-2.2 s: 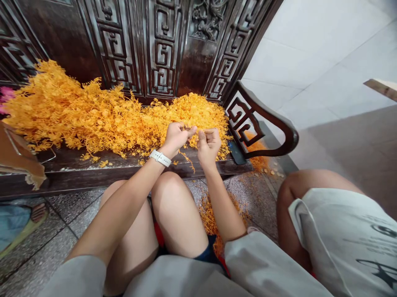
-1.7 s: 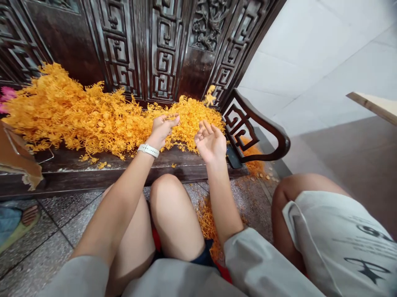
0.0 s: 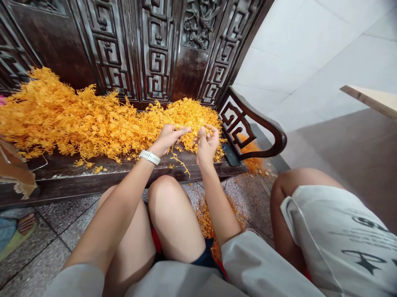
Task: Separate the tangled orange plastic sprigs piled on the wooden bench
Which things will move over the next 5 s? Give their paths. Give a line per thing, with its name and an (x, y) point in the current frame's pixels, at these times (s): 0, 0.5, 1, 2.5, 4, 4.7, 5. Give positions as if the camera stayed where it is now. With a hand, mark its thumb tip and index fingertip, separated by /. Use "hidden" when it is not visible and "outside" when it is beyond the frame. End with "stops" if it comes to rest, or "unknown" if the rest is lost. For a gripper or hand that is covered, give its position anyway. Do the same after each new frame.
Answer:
orange plastic sprig: (174, 140) (172, 134) hidden (180, 132) (149, 116) (171, 129) (165, 123)
left hand: (191, 129)/(189, 133) (184, 123)/(183, 128) unknown
right hand: (201, 126)/(205, 128) (200, 129)/(205, 134) (191, 209)/(190, 215) (187, 131)/(187, 129) (191, 132)/(191, 126) (183, 134)/(185, 140) (182, 133)/(186, 134)

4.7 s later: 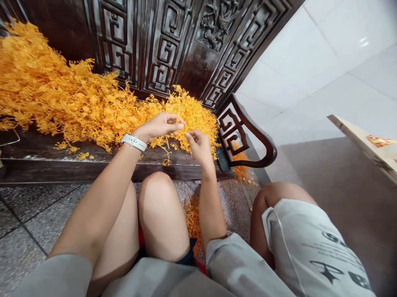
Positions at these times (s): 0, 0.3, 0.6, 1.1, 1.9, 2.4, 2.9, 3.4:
orange plastic sprig: (173, 125) (168, 118) (172, 124) (161, 103) (184, 126) (177, 146) (163, 136) (177, 140)
left hand: (184, 128)/(185, 124) (184, 117)/(186, 118) (192, 121)/(189, 125) (174, 106)/(174, 107) (193, 124)/(191, 122) (190, 124)/(185, 129) (165, 112)/(162, 116) (182, 115)/(177, 114)
right hand: (185, 132)/(185, 139) (185, 131)/(187, 133) (190, 120)/(189, 127) (210, 131)/(177, 139) (206, 122)/(200, 125) (182, 143)/(183, 146) (196, 144)/(193, 140) (185, 122)/(187, 123)

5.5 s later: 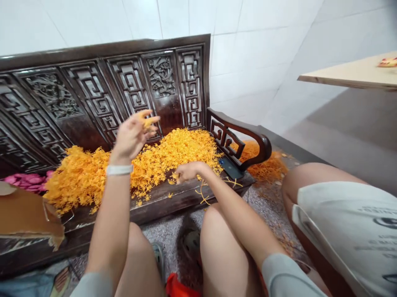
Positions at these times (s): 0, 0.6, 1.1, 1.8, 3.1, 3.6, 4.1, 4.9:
orange plastic sprig: hidden (165, 164) (149, 166) (137, 173) (131, 156) (220, 181) (213, 244) hidden
right hand: (178, 183)/(181, 181) (161, 156)/(169, 160) (148, 154)/(151, 147) (137, 184)/(143, 180) (166, 175)/(153, 182) (215, 173)/(214, 164) (202, 233)/(204, 233) (132, 163)/(141, 160)

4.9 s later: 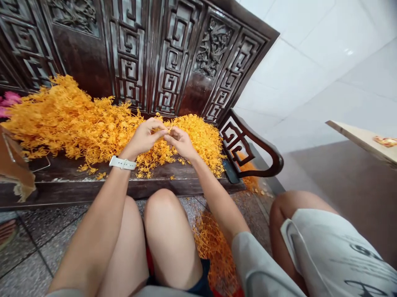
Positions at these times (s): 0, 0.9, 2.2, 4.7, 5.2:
orange plastic sprig: (160, 139) (200, 153) (199, 163) (166, 122) (179, 135)
left hand: (168, 132)/(167, 134) (189, 129)/(197, 135) (203, 144)/(199, 150) (176, 126)/(173, 133) (196, 146)/(191, 153)
right hand: (162, 137)/(166, 136) (204, 132)/(196, 131) (208, 170)/(210, 160) (195, 131)/(184, 132) unknown

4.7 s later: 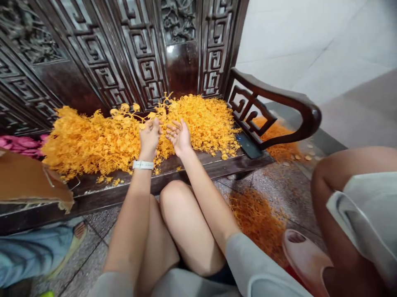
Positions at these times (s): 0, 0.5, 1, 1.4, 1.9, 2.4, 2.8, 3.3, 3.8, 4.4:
orange plastic sprig: (146, 118) (163, 127) (163, 129) (145, 128) (159, 132) (181, 146) (166, 140) (166, 139) (170, 138) (176, 137)
left hand: (158, 118)/(158, 126) (185, 132)/(182, 141) (178, 131)/(178, 140) (167, 126)/(166, 133) (178, 134)/(176, 139) (202, 152)/(198, 157) (183, 132)/(183, 142) (183, 133)/(183, 142) unknown

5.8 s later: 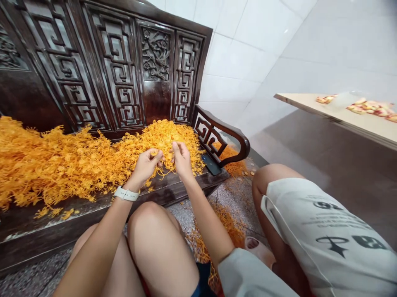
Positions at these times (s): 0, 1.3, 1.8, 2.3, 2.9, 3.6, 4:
orange plastic sprig: (159, 158) (137, 153) (126, 152) (141, 166) (148, 169) (150, 171) (142, 170)
left hand: (164, 150)/(162, 158) (145, 144)/(143, 147) (134, 138)/(132, 145) (158, 161)/(154, 161) (163, 168)/(160, 168) (170, 168)/(161, 174) (156, 152)/(150, 159)
right hand: (172, 142)/(171, 147) (147, 237)/(149, 229) (159, 149)/(159, 148) (162, 160)/(162, 154) (158, 163)/(166, 165) (172, 145)/(176, 155) (189, 179)/(185, 177)

